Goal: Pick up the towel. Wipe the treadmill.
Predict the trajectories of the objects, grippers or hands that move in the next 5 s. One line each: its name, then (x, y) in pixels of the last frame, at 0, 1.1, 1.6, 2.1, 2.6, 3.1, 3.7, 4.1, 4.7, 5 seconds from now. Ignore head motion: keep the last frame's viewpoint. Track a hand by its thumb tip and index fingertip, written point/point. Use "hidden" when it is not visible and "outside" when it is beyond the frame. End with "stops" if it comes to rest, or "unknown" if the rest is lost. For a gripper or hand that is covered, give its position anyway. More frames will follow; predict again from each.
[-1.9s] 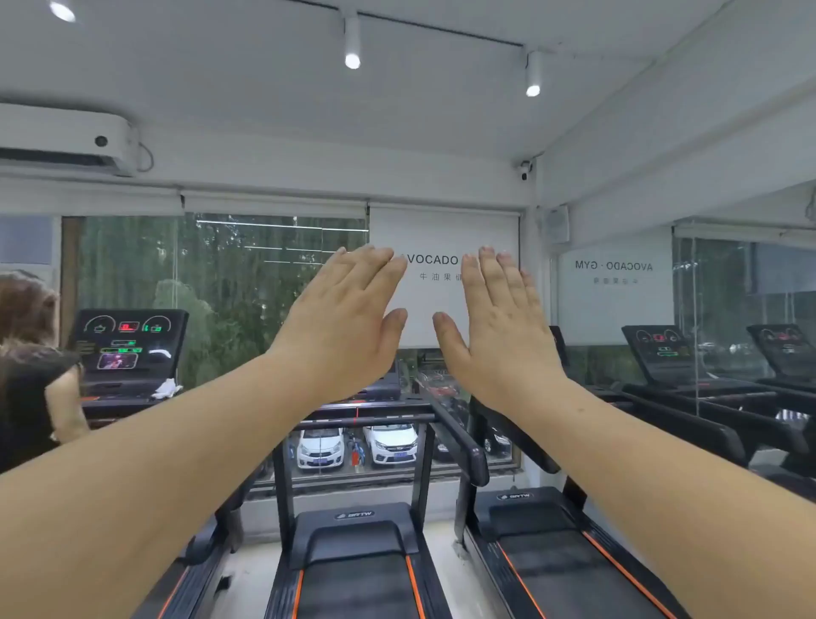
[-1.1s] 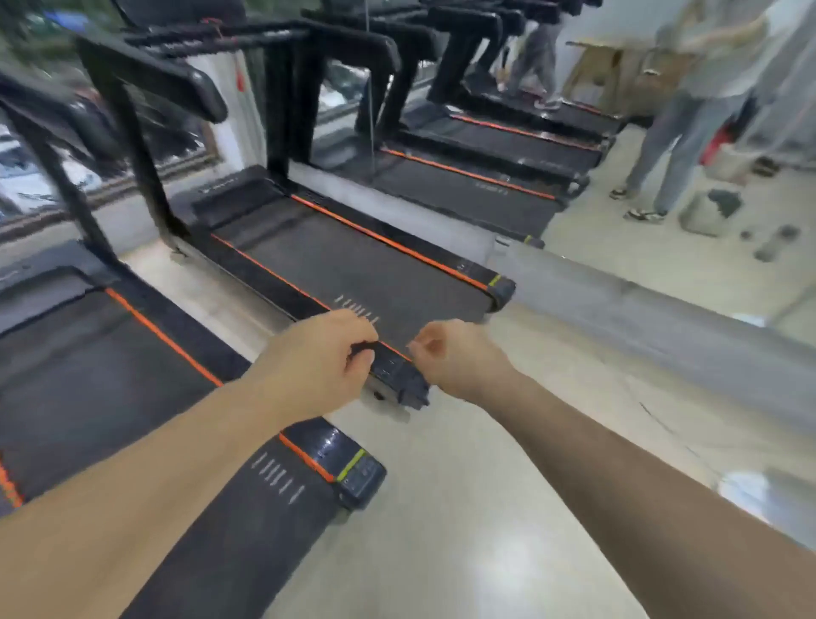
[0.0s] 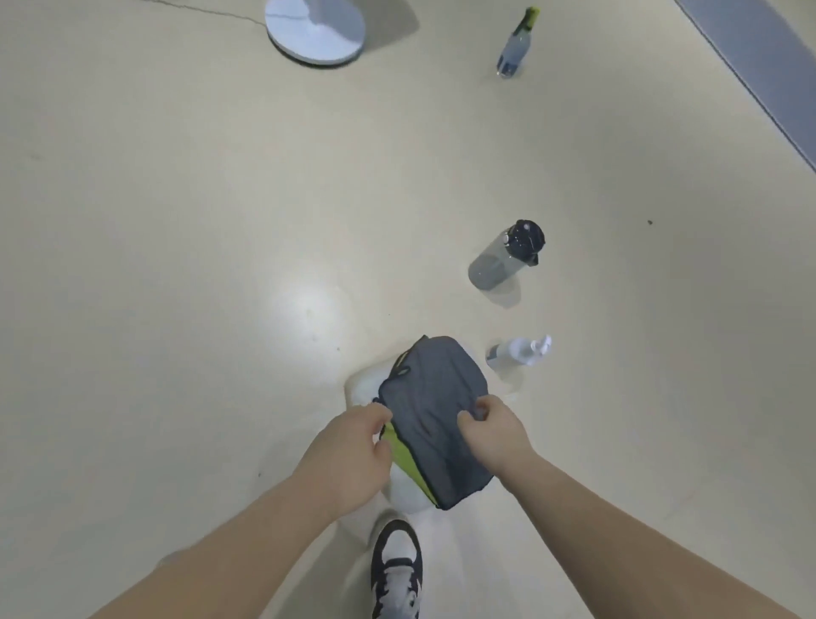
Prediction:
gray and green towel: (435, 419) outside hidden hidden hidden hidden hidden hidden hidden hidden
left hand: (381, 437)/(388, 428) (269, 292)/(276, 23) unknown

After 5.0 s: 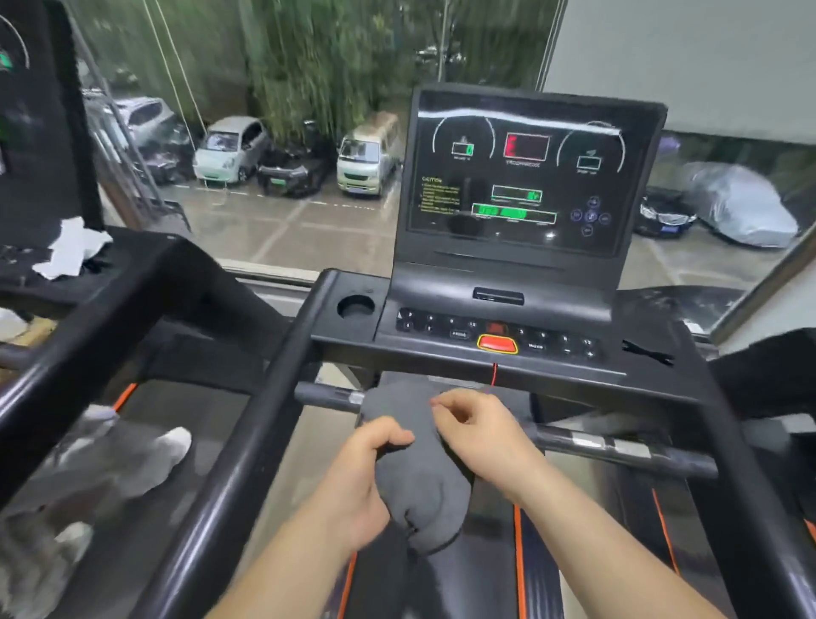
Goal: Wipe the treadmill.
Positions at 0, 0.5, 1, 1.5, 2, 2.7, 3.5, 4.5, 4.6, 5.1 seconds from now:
gray and green towel: (421, 470) (343, 320) (346, 282) (361, 287) (367, 308) (361, 307) (339, 292) (367, 304) (366, 304) (342, 265)
left hand: (418, 458)/(431, 433) (352, 285)/(339, 291) (365, 322)/(366, 295) (371, 312)/(361, 310) (367, 314)/(368, 309) (379, 311)/(369, 307) (325, 272)/(332, 280) (373, 289)/(361, 295) (364, 284)/(364, 296) (362, 288)/(360, 273)
right hand: (435, 409)/(423, 415) (398, 306)/(395, 299) (381, 339)/(389, 276) (374, 320)/(381, 273) (375, 327)/(380, 279) (375, 329)/(381, 281) (375, 324)/(382, 278) (376, 326)/(383, 271) stops

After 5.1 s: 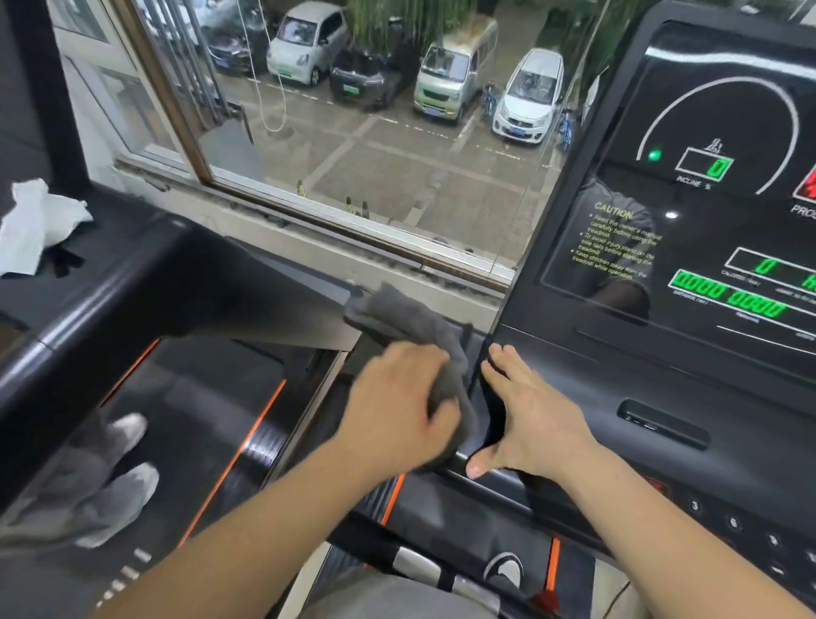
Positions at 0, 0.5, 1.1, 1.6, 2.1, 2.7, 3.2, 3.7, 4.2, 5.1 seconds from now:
gray and green towel: (418, 347) (429, 338) (417, 370) (429, 389) (483, 382) (424, 332) (421, 334) (412, 378) (395, 484) (359, 411)
left hand: (446, 404)/(446, 365) (467, 391)/(465, 360) (456, 410)/(456, 373) (453, 406)/(448, 379) (512, 411)/(502, 377) (448, 350)/(441, 321) (455, 358)/(446, 337) (451, 378)/(429, 370) (403, 479)/(380, 478) (358, 399)/(334, 369)
right hand: (461, 470)/(484, 349) (473, 464)/(490, 347) (473, 461)/(490, 346) (470, 459)/(492, 350) (495, 488)/(517, 397) (456, 452)/(487, 344) (456, 453)/(482, 349) (455, 451)/(484, 350) (450, 471)/(454, 423) (383, 450)/(376, 359)

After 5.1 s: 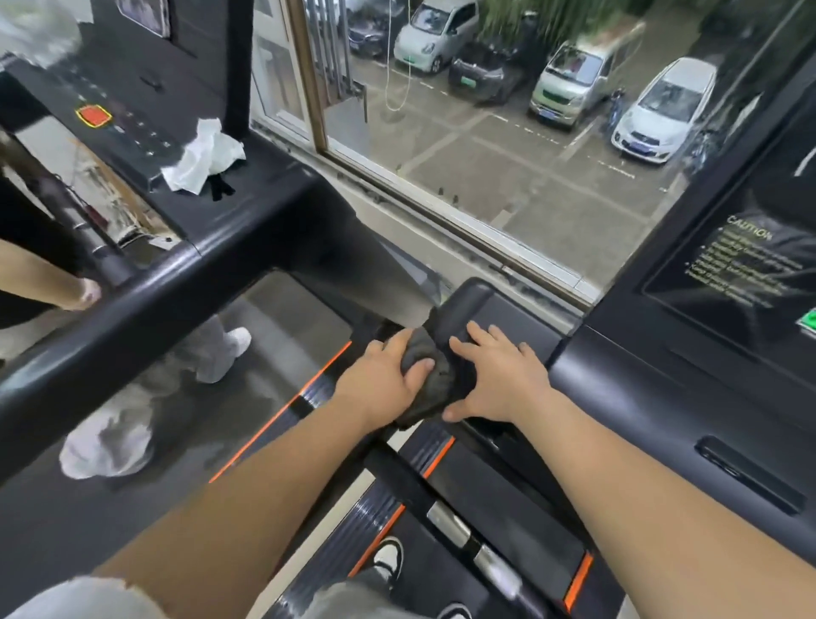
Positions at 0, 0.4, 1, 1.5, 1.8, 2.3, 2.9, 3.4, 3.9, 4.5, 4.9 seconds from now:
gray and green towel: (426, 374) (421, 367) (425, 365) (397, 394) (326, 479) (314, 493) (278, 537) (318, 483) (244, 544) outside (169, 612)
left hand: (429, 363)/(412, 332) (411, 346)/(394, 343) (424, 351)/(406, 339) (386, 380)/(366, 370) (333, 476)/(320, 424) (320, 510)/(311, 453) (289, 555)/(273, 495) (350, 494)/(316, 438) outside outside outside
right hand: (441, 414)/(452, 332) (440, 414)/(451, 334) (442, 410)/(452, 332) (409, 425)/(415, 391) (387, 498)/(415, 475) (380, 501)/(415, 482) (391, 485)/(409, 482) (389, 491)/(409, 479) (229, 616)/(239, 531) outside outside/(162, 599)

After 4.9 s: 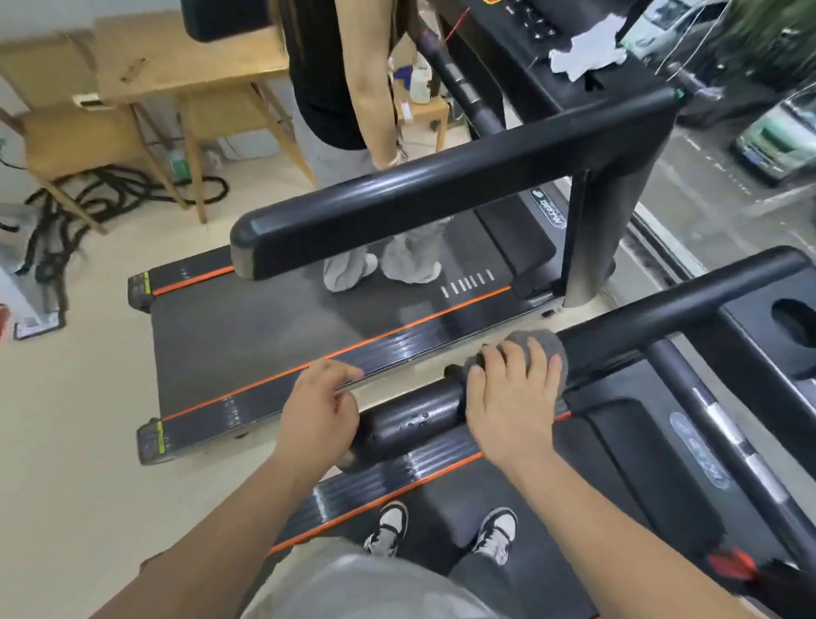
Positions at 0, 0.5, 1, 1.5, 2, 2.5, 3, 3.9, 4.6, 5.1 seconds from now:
gray and green towel: (513, 364) (480, 373) (375, 418) (383, 431) (455, 397) (420, 392) (411, 410) (589, 336) (628, 329) (650, 329)
left hand: (335, 398)/(362, 380) (299, 412)/(328, 385) (287, 425)/(314, 397) (267, 457)/(293, 429) (277, 439)/(298, 417) (311, 405)/(336, 376) (317, 400)/(346, 368) (563, 342)/(587, 324) (571, 341)/(594, 320) (494, 357)/(510, 337)
right hand: (484, 370)/(493, 357) (445, 375)/(456, 376) (383, 432)/(393, 396) (337, 470)/(325, 436) (411, 380)/(434, 386) (415, 398)/(425, 377) (355, 433)/(371, 412) (583, 356)/(578, 329) (602, 348)/(600, 319) (612, 321)/(615, 314)

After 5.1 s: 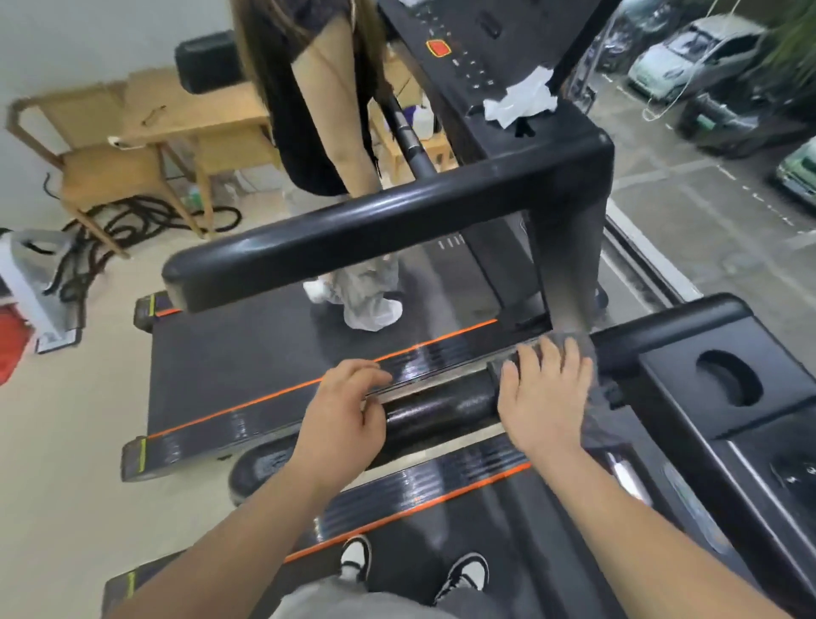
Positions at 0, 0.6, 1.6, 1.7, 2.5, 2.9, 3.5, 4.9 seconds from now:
gray and green towel: (555, 380) (419, 409) (381, 457) (377, 454) (432, 430) (424, 480) (695, 559) (668, 555)
left hand: (366, 404)/(388, 383) (267, 420)/(295, 399) (246, 439)/(278, 416) (239, 442)/(272, 416) (281, 449)/(314, 428) (409, 451)/(412, 437) outside/(711, 538) outside/(672, 580)
right hand: (512, 370)/(526, 361) (411, 428)/(428, 389) (420, 396)/(445, 440) (420, 402)/(449, 442) (494, 397)/(510, 429) (463, 439)/(442, 444) (739, 529)/(680, 505) outside

